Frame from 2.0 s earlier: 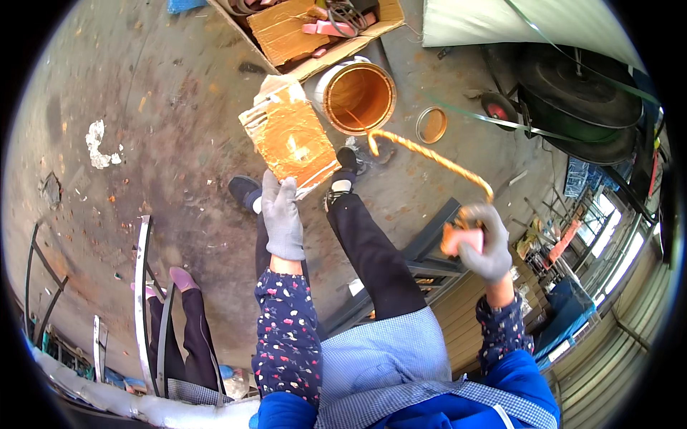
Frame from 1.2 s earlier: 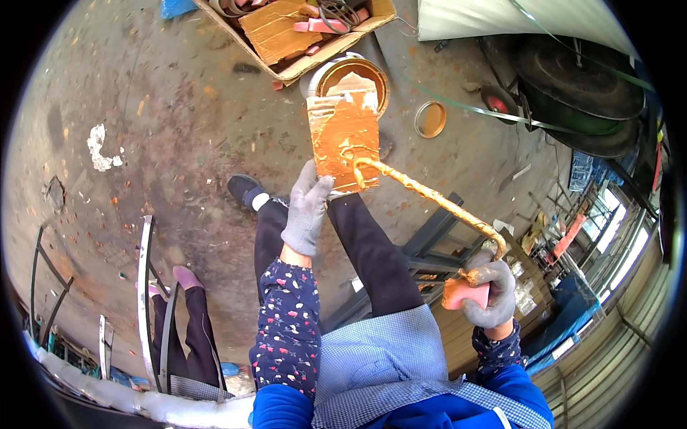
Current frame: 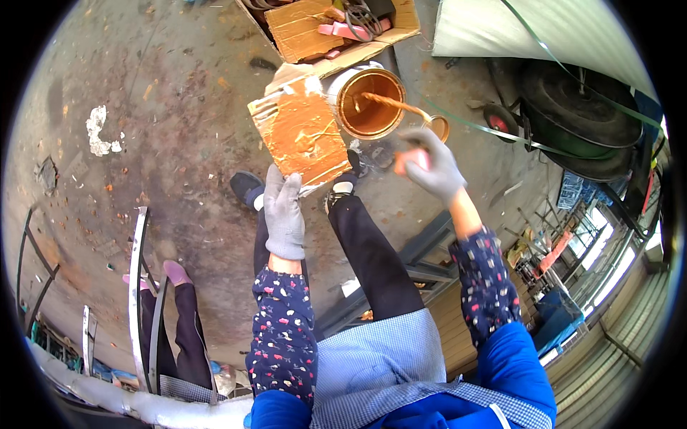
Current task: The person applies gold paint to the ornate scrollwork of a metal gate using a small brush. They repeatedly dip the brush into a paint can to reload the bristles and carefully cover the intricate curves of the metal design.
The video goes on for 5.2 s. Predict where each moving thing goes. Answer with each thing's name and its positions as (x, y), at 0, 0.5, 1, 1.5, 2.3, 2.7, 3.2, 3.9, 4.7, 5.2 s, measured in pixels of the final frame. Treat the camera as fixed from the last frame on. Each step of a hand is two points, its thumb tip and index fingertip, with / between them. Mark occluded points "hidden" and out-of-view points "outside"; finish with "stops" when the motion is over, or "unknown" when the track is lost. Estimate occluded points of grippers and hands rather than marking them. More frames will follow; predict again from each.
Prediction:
paint-covered cardboard palette: (299, 129) (297, 134) (325, 126) (343, 133) (328, 133) (302, 121) (249, 343) outside outside (117, 424)
paint-coated hooked metal rod: (401, 105) (378, 106) (453, 191) (432, 212) (448, 174) (390, 106) hidden hidden hidden hidden
pink painting sponge: (411, 161) (393, 149) (474, 294) (450, 312) (467, 279) (394, 155) outside outside outside outside
left hand: (296, 176)/(291, 154) (293, 177)/(289, 157) (316, 166)/(317, 149) (328, 177)/(331, 156) (318, 178)/(320, 156) (295, 175)/(296, 147) (279, 388)/(266, 338) outside outside outside/(124, 425)
right hand: (408, 162)/(406, 138) (393, 150)/(385, 133) (471, 304)/(481, 284) (446, 322)/(456, 307) (463, 284)/(472, 260) (397, 154)/(399, 139) (349, 428)/outside outside outside outside

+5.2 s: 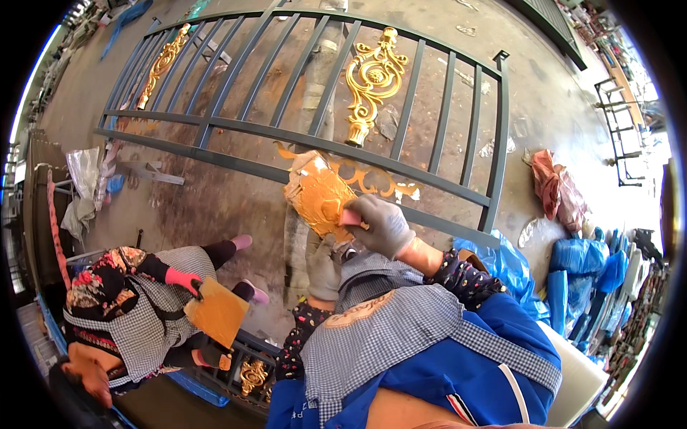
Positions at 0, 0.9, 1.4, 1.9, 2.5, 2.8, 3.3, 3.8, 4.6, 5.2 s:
paint-covered cardboard palette: (321, 197) (330, 163) (324, 162) (319, 158) (318, 161) (319, 161) (317, 163) (320, 163) (322, 162) (322, 158)
pink painting sponge: (350, 217) (401, 72) (386, 58) (383, 55) (383, 50) (378, 56) (369, 65) (364, 73) (362, 57) (372, 42)
left hand: (331, 234)/(331, 218) (343, 194)/(334, 183) (337, 189)/(328, 178) (331, 182)/(322, 172) (326, 186)/(318, 175) (329, 188)/(319, 174) (330, 190)/(323, 181) (324, 185)/(319, 178) (328, 186)/(325, 177) (325, 177)/(321, 171)
right hand: (351, 227)/(352, 209) (397, 75)/(402, 68) (390, 62)/(387, 59) (385, 57)/(382, 50) (385, 50)/(383, 46) (375, 60)/(375, 56) (371, 63)/(369, 58) (371, 72)/(364, 69) (362, 59)/(363, 54) (369, 48)/(370, 45)

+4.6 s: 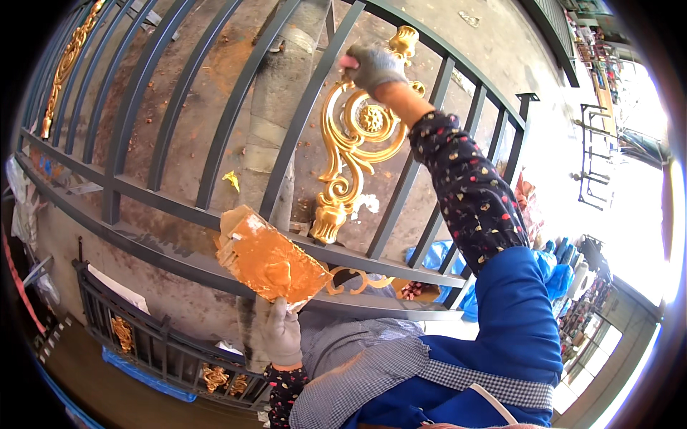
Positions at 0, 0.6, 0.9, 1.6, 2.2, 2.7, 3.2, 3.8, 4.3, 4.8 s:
paint-covered cardboard palette: (272, 258) (272, 257) (271, 258) (273, 260) (278, 259) (275, 259) (273, 261) (274, 267) (266, 271) (262, 270)
pink painting sponge: (349, 62) (371, 36) (374, 40) (412, 69) (404, 70) (406, 78) (402, 110) (359, 120) (383, 126) (306, 302)
left hand: (282, 303)/(277, 284) (278, 300)/(272, 278) (278, 302)/(273, 281) (282, 303)/(276, 285) (282, 304)/(278, 282) (287, 305)/(279, 287) (292, 306)/(283, 297) (281, 313)/(276, 291) (282, 315)/(275, 300) (279, 310)/(278, 288)
right hand: (349, 66)/(353, 56) (364, 46)/(365, 39) (365, 50)/(368, 43) (409, 75)/(411, 67) (402, 81)/(403, 69) (404, 92)/(402, 81) (401, 111)/(399, 102) (364, 121)/(360, 111) (389, 125)/(386, 121) (312, 310)/(301, 294)

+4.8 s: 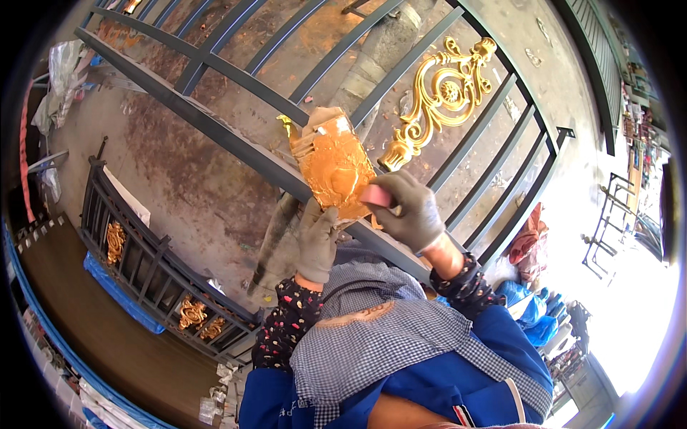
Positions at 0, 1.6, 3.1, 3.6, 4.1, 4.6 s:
paint-covered cardboard palette: (333, 166) (328, 170) (326, 172) stops
pink painting sponge: (375, 195) (460, 88) (441, 84) (435, 104) (437, 99) (414, 116)
left hand: (335, 209)/(338, 191) (324, 212)/(323, 197) (324, 216)/(321, 199) stops
right hand: (376, 206)/(375, 185) (462, 90)/(460, 88) (437, 88)/(440, 83) (432, 108)/(433, 101) (435, 102)/(435, 95) (417, 118)/(413, 110)

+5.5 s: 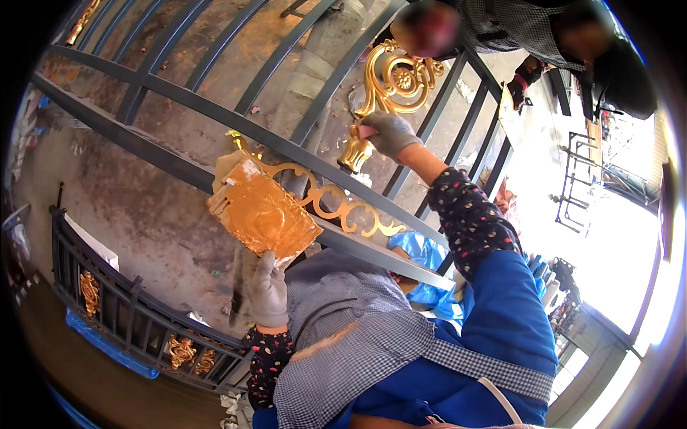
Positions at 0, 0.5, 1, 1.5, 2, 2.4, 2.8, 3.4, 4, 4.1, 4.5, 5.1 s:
paint-covered cardboard palette: (261, 208) (261, 208) (264, 207) (264, 209) (268, 207) (289, 189) (306, 184) (287, 188) (282, 188) (282, 190) stops
pink painting sponge: (366, 131) (379, 139) (377, 141) (373, 135) (376, 117) (334, 218) (359, 207) (380, 134) (382, 144) (389, 146) (376, 153) (376, 157)
left hand: (267, 256)/(257, 235) (266, 255)/(257, 232) (268, 254)/(258, 229) (269, 258)/(260, 234) (272, 257)/(264, 234) (294, 234)/(295, 216) (304, 229)/(306, 215) (299, 238)/(294, 221) (288, 237)/(281, 217) (287, 240)/(281, 220) (288, 241)/(289, 225) (279, 235)/(279, 222)
right hand: (369, 134)/(364, 126) (384, 142)/(379, 133) (378, 143)/(375, 132) (374, 136)/(370, 125) (376, 120)/(377, 110) (337, 228)/(336, 207) (362, 213)/(359, 196) (376, 137)/(384, 128) (378, 146)/(385, 138) (380, 148)/(389, 139) (372, 156)/(379, 146) (377, 163)/(381, 150)

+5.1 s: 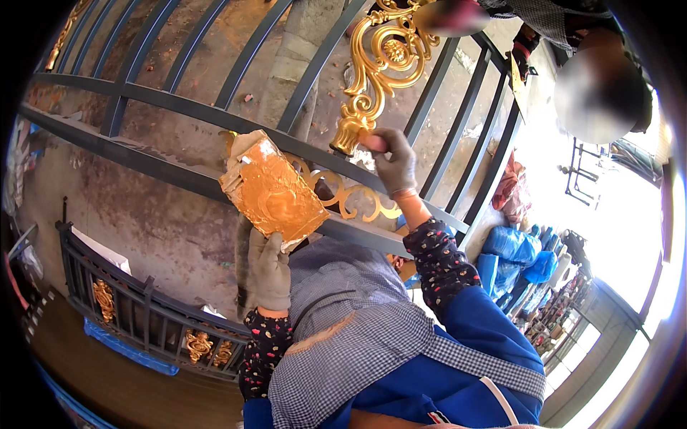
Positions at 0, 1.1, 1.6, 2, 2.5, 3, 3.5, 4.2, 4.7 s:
paint-covered cardboard palette: (272, 190) (259, 195) (257, 194) (257, 195) (255, 195) (250, 197) (252, 198) (257, 197) (263, 195)
pink painting sponge: (372, 142) (388, 95) (363, 89) (376, 80) (369, 89) (350, 129) (332, 127) (359, 136) (371, 139)
left hand: (274, 234)/(274, 219) (268, 240)/(264, 221) (266, 241)/(263, 222) (265, 242)/(261, 223) (263, 241)/(258, 221) (262, 243)/(256, 222) (261, 242)/(255, 222) (266, 240)/(258, 220) (278, 242)/(266, 221)
right hand: (374, 148)/(376, 135) (383, 96)/(383, 86) (369, 93)/(363, 87) (374, 85)/(373, 76) (369, 94)/(367, 83) (362, 133)/(356, 127) (342, 131)/(335, 123) (366, 138)/(360, 128) (376, 143)/(372, 133)

